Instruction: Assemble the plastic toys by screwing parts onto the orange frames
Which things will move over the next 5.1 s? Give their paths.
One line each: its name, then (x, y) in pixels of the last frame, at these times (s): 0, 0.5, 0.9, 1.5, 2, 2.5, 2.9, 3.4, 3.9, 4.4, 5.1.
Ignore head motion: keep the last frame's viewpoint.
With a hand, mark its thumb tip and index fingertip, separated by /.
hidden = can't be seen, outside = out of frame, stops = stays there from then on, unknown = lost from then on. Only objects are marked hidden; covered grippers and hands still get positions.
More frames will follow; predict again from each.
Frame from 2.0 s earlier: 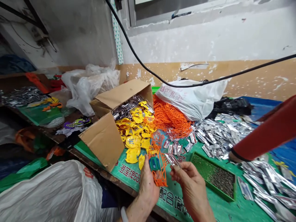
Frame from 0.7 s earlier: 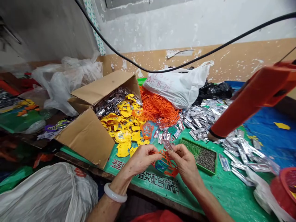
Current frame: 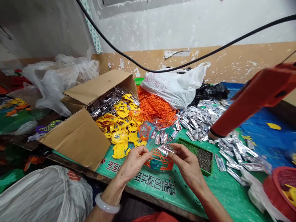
orange plastic toy frame: (160, 160) (161, 151) (160, 156) (156, 161) (165, 159) (169, 164) (170, 164) (174, 165) (175, 166) (174, 166) (173, 169)
silver chrome toy part: (166, 150) (167, 154) (162, 159) (161, 160) (166, 167) (169, 174) (171, 177) (174, 179) (176, 181) (175, 180) (176, 182)
left hand: (153, 152)/(151, 158) (154, 153)/(157, 157) (158, 156)/(159, 163) (160, 162)/(160, 165) (160, 166)/(160, 169) (165, 174)/(167, 177) (165, 177)/(169, 180) (165, 177)/(175, 176) (165, 179)/(176, 181) (165, 178)/(175, 180) (163, 178)/(169, 180)
right hand: (169, 152)/(169, 147) (170, 155)/(166, 154) (164, 165)/(159, 159) (162, 164)/(160, 158) (170, 168)/(173, 167) (172, 174)/(177, 174) (173, 177)/(177, 176) (176, 177)/(180, 180) (179, 180)/(181, 181) (177, 179)/(180, 180) (184, 182)/(179, 179)

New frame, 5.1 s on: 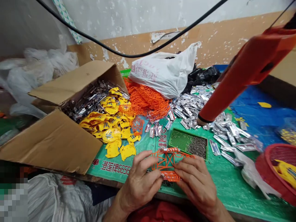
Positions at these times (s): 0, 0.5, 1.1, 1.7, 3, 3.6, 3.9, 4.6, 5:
orange plastic toy frame: (166, 163) (167, 162) (159, 167) (162, 161) (163, 160) stops
silver chrome toy part: (169, 176) (168, 175) (161, 178) (159, 162) (161, 161) stops
red electric screwdriver: (243, 74) (243, 74) (243, 74) (243, 74) (198, 109) stops
left hand: (157, 174)/(162, 175) (158, 172)/(165, 175) (157, 180)/(161, 183) (160, 168)/(162, 175) (162, 166)/(163, 164) (162, 163)/(163, 163) stops
right hand: (177, 175)/(173, 173) (175, 174)/(172, 174) (162, 185)/(166, 182) (219, 122)/(277, 91) (173, 122)/(179, 120) (173, 123)/(178, 118) (172, 124)/(178, 120) stops

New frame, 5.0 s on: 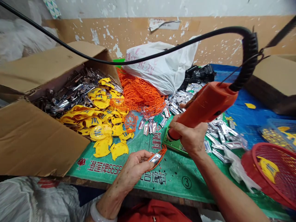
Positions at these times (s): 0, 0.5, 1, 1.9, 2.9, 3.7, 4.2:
orange plastic toy frame: (157, 158) (158, 158) (161, 159) (161, 160) (161, 164) (162, 169) (163, 169)
silver chrome toy part: (155, 158) (156, 157) (160, 160) (160, 161) (161, 162) (164, 163) (164, 163)
red electric screwdriver: (203, 109) (235, 108) (219, 133) (214, 136) (215, 140) (219, 142) (222, 143)
left hand: (156, 164)/(157, 161) (157, 164)/(158, 161) (161, 167)/(162, 164) (163, 166)/(162, 165) (164, 166)/(163, 166) (166, 164)/(165, 167) (169, 163)/(166, 166)
right hand: (171, 122)/(176, 119) (192, 118)/(204, 100) (201, 137)/(203, 108) (193, 141)/(197, 111) (186, 144)/(197, 115) (189, 147)/(201, 117) (192, 148)/(201, 116)

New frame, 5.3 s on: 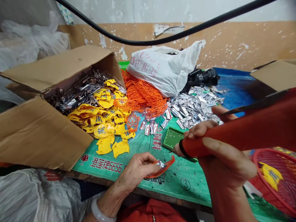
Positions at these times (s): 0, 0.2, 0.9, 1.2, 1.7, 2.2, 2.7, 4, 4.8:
orange plastic toy frame: (162, 169) (170, 171) (170, 169) (167, 168) (164, 168) (163, 169) (163, 170) (163, 172) (162, 175)
silver chrome toy part: (160, 164) (169, 167) (170, 165) (167, 162) (165, 162) (165, 162) (166, 162) (165, 164) (161, 170)
red electric screwdriver: (240, 133) (243, 131) (227, 133) (226, 133) (228, 141) (224, 142) (224, 143) (223, 151) (224, 156)
left hand: (162, 166)/(159, 169) (170, 171)/(169, 171) (172, 166)/(173, 167) (168, 165)/(170, 167) (166, 163)/(165, 167) (165, 164)/(165, 167) (166, 164)/(165, 167) (166, 165)/(164, 169) (163, 167)/(163, 169)
right hand: (204, 138)/(218, 110) (200, 138)/(213, 110) (197, 140)/(204, 112) (201, 138)/(209, 110) (209, 147)/(210, 114) (204, 148)/(207, 118) (202, 152)/(206, 118) (203, 157)/(209, 120) (211, 170)/(210, 125)

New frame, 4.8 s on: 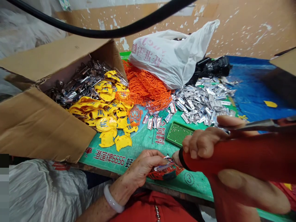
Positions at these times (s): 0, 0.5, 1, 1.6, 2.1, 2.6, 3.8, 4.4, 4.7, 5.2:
orange plastic toy frame: (166, 170) (165, 169) (166, 169) (167, 169) (167, 170) (166, 168) (168, 169) (167, 166) (170, 159) (168, 163)
silver chrome toy part: (164, 165) (163, 165) (165, 166) (166, 165) (170, 164) (168, 163) (169, 164) (170, 159) (171, 158) (171, 158)
red electric screwdriver: (245, 157) (240, 155) (246, 156) (249, 157) (254, 161) (251, 161) (255, 163) (257, 156) (256, 144) (246, 140)
left hand: (166, 162)/(166, 164) (166, 161)/(166, 164) (168, 162)/(167, 164) (169, 162)/(168, 164) (171, 165)/(169, 167) (170, 163)/(167, 164) (170, 163)/(168, 166) (171, 160)/(167, 164) (173, 159)/(172, 147) (170, 157)/(176, 161)
right hand: (227, 173)/(226, 119) (224, 168)/(227, 120) (227, 174)/(230, 120) (227, 174)/(226, 125) (229, 174)/(232, 121) (231, 171)/(234, 120) (220, 173)/(225, 130) (222, 167)/(228, 121) (248, 153)/(250, 106) (234, 152)/(233, 107)

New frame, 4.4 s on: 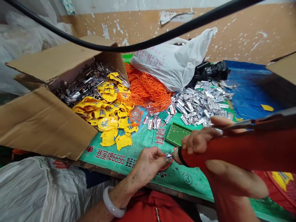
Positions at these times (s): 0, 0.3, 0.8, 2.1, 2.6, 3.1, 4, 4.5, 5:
orange plastic toy frame: (166, 164) (169, 158) (167, 161) (155, 158) (158, 157) (159, 157) (160, 157) (157, 152) (149, 150)
silver chrome toy part: (168, 158) (169, 157) (170, 156) hidden (162, 148) (162, 148) (161, 149) (160, 149) (152, 147)
red electric screwdriver: (243, 150) (243, 140) (235, 136) (232, 133) (241, 137) (243, 140) (239, 137) (257, 138) (267, 142)
left hand: (169, 158)/(165, 162) (171, 158)/(171, 147) (168, 156)/(174, 159) (166, 153)/(169, 158) (159, 151)/(164, 155) (161, 154)/(165, 157) (165, 153)/(169, 154) (176, 168)/(162, 154) (149, 154)/(152, 145)
right hand: (213, 160)/(220, 120) (236, 148)/(239, 107) (224, 147)/(224, 107) (232, 147)/(220, 106) (243, 145)/(240, 103) (234, 151)/(236, 107) (224, 150)/(226, 109) (232, 142)/(246, 104) (237, 151)/(244, 107)

